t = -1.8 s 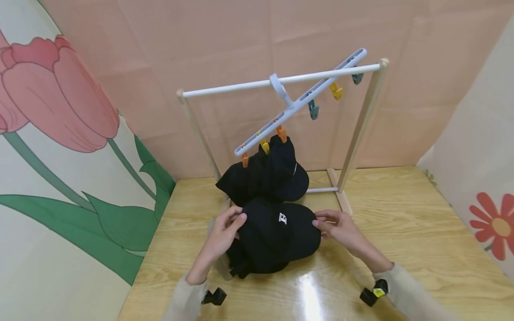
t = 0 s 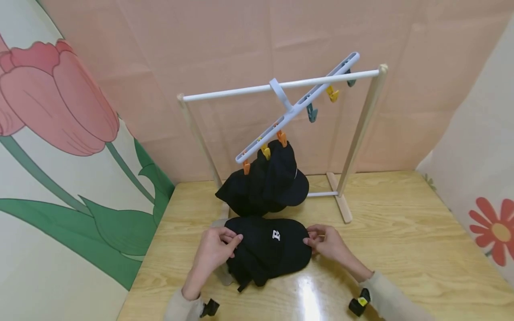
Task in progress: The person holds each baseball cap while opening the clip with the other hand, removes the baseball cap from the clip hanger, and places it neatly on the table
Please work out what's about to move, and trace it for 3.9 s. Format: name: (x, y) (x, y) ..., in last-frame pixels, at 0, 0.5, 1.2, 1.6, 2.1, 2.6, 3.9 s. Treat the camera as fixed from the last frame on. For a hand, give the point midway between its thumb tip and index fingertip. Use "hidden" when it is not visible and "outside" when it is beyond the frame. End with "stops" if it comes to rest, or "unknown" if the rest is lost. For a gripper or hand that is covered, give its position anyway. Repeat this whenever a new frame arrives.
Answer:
left hand: (249, 240) (250, 241) (252, 224) (259, 209) (265, 195) (268, 184) (278, 167)
right hand: (314, 237) (315, 238) (320, 212) (320, 190) (316, 170) (312, 151) (295, 134)

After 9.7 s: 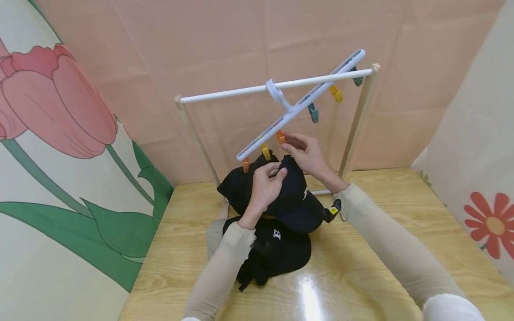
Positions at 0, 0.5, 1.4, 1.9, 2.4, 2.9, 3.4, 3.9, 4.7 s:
navy cap with white logo: (297, 199) (299, 199) (305, 199) (307, 201) (310, 204) (311, 206) (312, 209) (312, 215) (311, 225)
left hand: (295, 166) (297, 166) (303, 169) (306, 171) (309, 173) (309, 174) (305, 178) (301, 187) (293, 200)
right hand: (291, 140) (303, 147) (332, 170) (341, 182) (343, 198) (342, 206) (343, 206) (346, 208) (346, 214)

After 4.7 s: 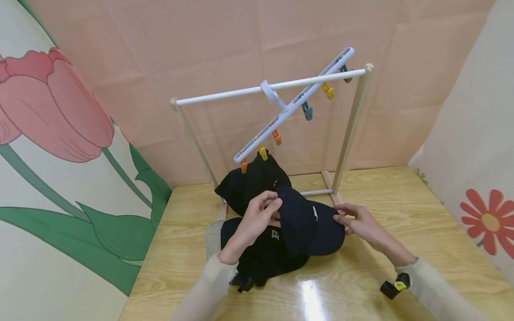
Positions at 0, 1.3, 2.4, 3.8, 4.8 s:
navy cap with white logo: (308, 225) (294, 231) (284, 243) stops
left hand: (291, 200) (274, 217) (266, 229) (265, 228) (267, 232)
right hand: (343, 213) (330, 217) (319, 226) (320, 224) (322, 228)

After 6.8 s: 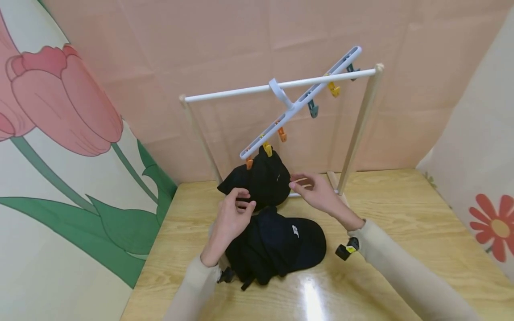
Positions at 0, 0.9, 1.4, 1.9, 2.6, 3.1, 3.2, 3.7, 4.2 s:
left hand: (262, 198) (263, 179) (267, 172) (269, 166) (270, 162) (269, 161) (269, 161) (269, 161) (273, 166)
right hand: (300, 181) (285, 156) (278, 148) (275, 143) stops

